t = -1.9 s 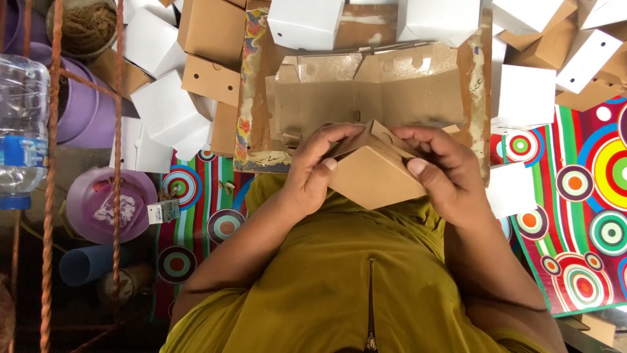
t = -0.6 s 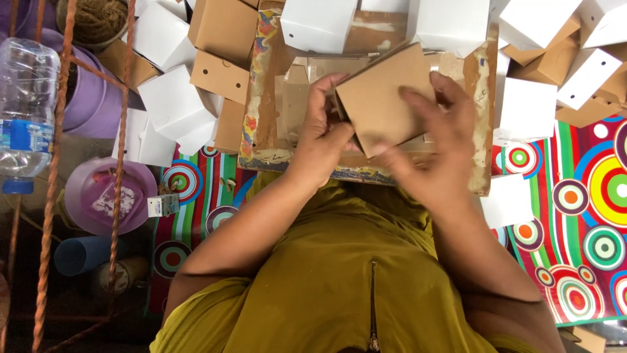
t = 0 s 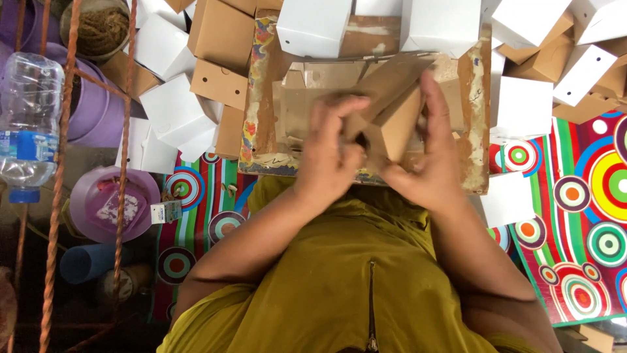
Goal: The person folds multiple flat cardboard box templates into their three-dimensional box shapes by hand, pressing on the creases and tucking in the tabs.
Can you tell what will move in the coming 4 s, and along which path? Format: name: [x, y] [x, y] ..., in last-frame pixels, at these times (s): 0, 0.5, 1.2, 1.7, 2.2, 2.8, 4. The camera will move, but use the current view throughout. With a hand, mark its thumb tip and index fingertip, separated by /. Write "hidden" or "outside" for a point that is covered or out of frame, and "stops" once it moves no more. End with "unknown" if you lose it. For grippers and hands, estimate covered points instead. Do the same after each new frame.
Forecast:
brown cardboard box: [390, 106] [372, 117] [347, 173] [348, 176] [349, 182] [371, 149] [380, 176]
left hand: [346, 147]/[363, 101] [303, 114]/[308, 77] [369, 141]/[370, 115] [354, 119]/[353, 123] [363, 135]/[365, 139] [318, 103]/[318, 109] [367, 135]/[371, 116]
right hand: [386, 158]/[429, 78] [450, 131]/[455, 86] [418, 125]/[412, 93] [407, 136]/[391, 124] [393, 149]/[385, 150] [417, 139]/[436, 89] [417, 131]/[418, 132]

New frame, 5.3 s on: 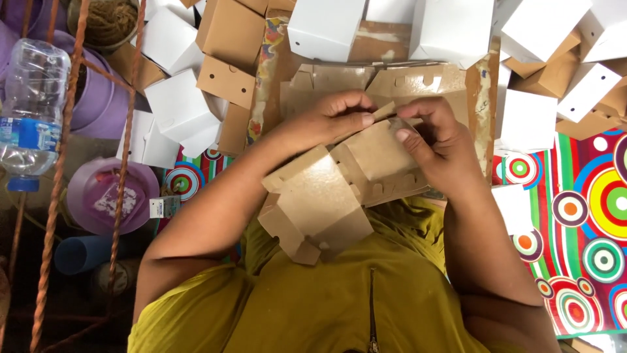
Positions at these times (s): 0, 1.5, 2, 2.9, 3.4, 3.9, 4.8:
brown cardboard box: [348, 176] [388, 168] [392, 139] [387, 176] [388, 181] [388, 180] [373, 151]
left hand: [373, 118]/[376, 116] [371, 141]/[359, 133] [345, 128]/[356, 114] [387, 129]/[401, 102] [378, 118]/[394, 120] [385, 130]/[400, 133] [406, 142]/[392, 148]
right hand: [401, 129]/[404, 110] [373, 160]/[371, 151] [390, 156]/[391, 148] [404, 146]/[408, 112] [410, 136]/[412, 133] [415, 125]/[413, 131] [413, 127]/[423, 133]

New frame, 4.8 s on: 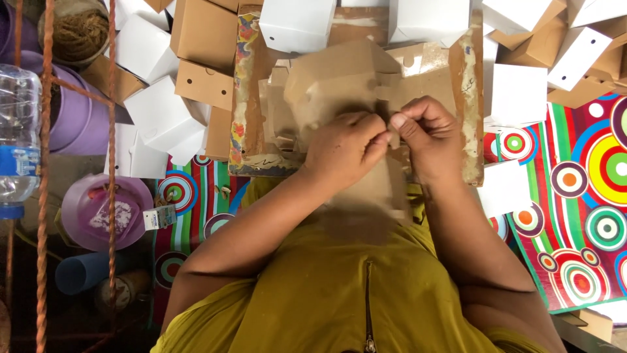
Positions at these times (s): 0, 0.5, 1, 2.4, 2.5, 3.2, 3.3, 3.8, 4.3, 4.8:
brown cardboard box: [361, 142] [352, 122] [396, 121] [363, 91] stops
brown cardboard box: hidden hidden hidden hidden hidden hidden hidden [473, 119] [347, 109] [350, 126]
left hand: [388, 132]/[375, 139] [363, 135]/[353, 144] [387, 180]/[376, 175] [366, 171]/[377, 129] [370, 170]/[378, 132] [373, 166]/[378, 130] [372, 166]/[377, 128] [388, 159]/[378, 105] [373, 152]/[316, 84] [330, 156]/[311, 89]
right hand: [395, 115]/[406, 120] [411, 112]/[412, 121] [456, 90]/[461, 79] [522, 145]/[519, 145] [538, 151]/[547, 149] [456, 136]/[470, 113] [464, 136]/[477, 121] [534, 113]/[532, 89] [355, 157]/[399, 96] [379, 158]/[401, 106]

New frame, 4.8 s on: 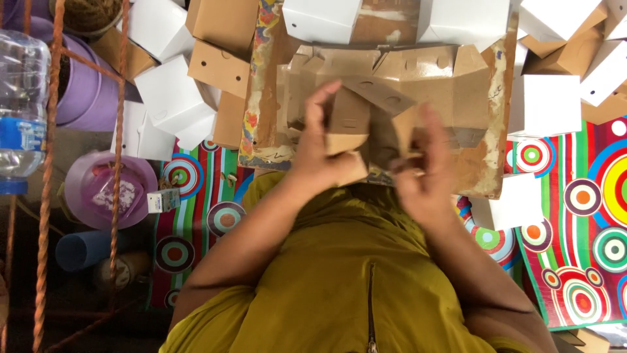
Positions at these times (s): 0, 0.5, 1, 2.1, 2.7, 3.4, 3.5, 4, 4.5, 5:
brown cardboard box: [374, 127] [384, 170] [368, 185] [397, 189] [399, 186] [407, 171] [407, 168] [410, 161] [405, 155] [387, 152]
left hand: [350, 156]/[337, 84] [344, 169]/[345, 157] [358, 132]/[378, 116] [369, 138]/[365, 148] [377, 148]/[366, 154] [375, 137]/[371, 148] [366, 133]/[363, 145] [366, 149]/[380, 142] [327, 135]/[347, 121] [325, 116]/[328, 124]
right hand: [400, 163]/[430, 111] [466, 133]/[438, 106] [433, 131]/[406, 113] [382, 153]/[388, 148] [391, 150]/[402, 152] [369, 164]/[388, 160] [369, 157]/[379, 150] [399, 153]/[403, 149] [470, 128]/[471, 80] [417, 124]/[414, 118]

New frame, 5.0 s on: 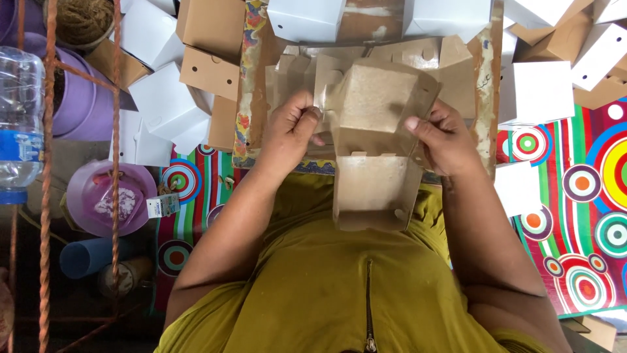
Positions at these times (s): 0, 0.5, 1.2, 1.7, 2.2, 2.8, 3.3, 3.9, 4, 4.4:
brown cardboard box: [377, 145] [366, 165] [375, 165] [378, 162] [374, 162] [378, 155] [377, 154] [414, 115] [432, 98] [420, 97]
left hand: [314, 113]/[317, 120] [391, 129]/[392, 112] [407, 116]/[407, 125] [406, 114]/[412, 122] [394, 126]/[379, 130] [377, 105]/[372, 125] [424, 158]/[401, 150] [387, 130]/[376, 131] [386, 122]/[375, 98] [370, 156]/[376, 150]
right hand: [406, 116]/[403, 110] [386, 146]/[411, 99] [407, 148]/[420, 104] [427, 139]/[427, 104] [406, 134]/[411, 141] [400, 141]/[413, 134] [422, 135]/[433, 145] [469, 117]/[480, 123] [497, 107]/[509, 106] [531, 75]/[523, 64]

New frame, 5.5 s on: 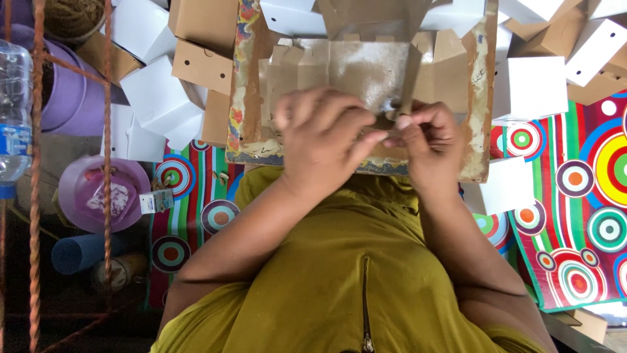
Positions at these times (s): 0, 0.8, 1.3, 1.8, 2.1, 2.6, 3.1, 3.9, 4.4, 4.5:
brown cardboard box: [377, 74] [409, 74] [409, 8] [377, 83] [369, 95] [408, 91] [416, 61] [365, 91] stops
left hand: [386, 133]/[371, 121] [348, 135]/[370, 113] [421, 79]/[424, 79] [419, 142]/[422, 111] [428, 106]/[408, 98] [380, 72]/[357, 36] [327, 96]/[297, 50] [371, 131]/[374, 68] [368, 129]/[365, 67] [365, 128]/[366, 68]
right hand: [404, 116]/[408, 125] [457, 104]/[461, 107] [524, 102]/[509, 83] [436, 119]/[440, 117] [434, 113]/[422, 134] [509, 87]/[509, 85] [511, 98]/[487, 100] [365, 107]/[391, 59] [371, 106]/[391, 58] [376, 102]/[392, 58]

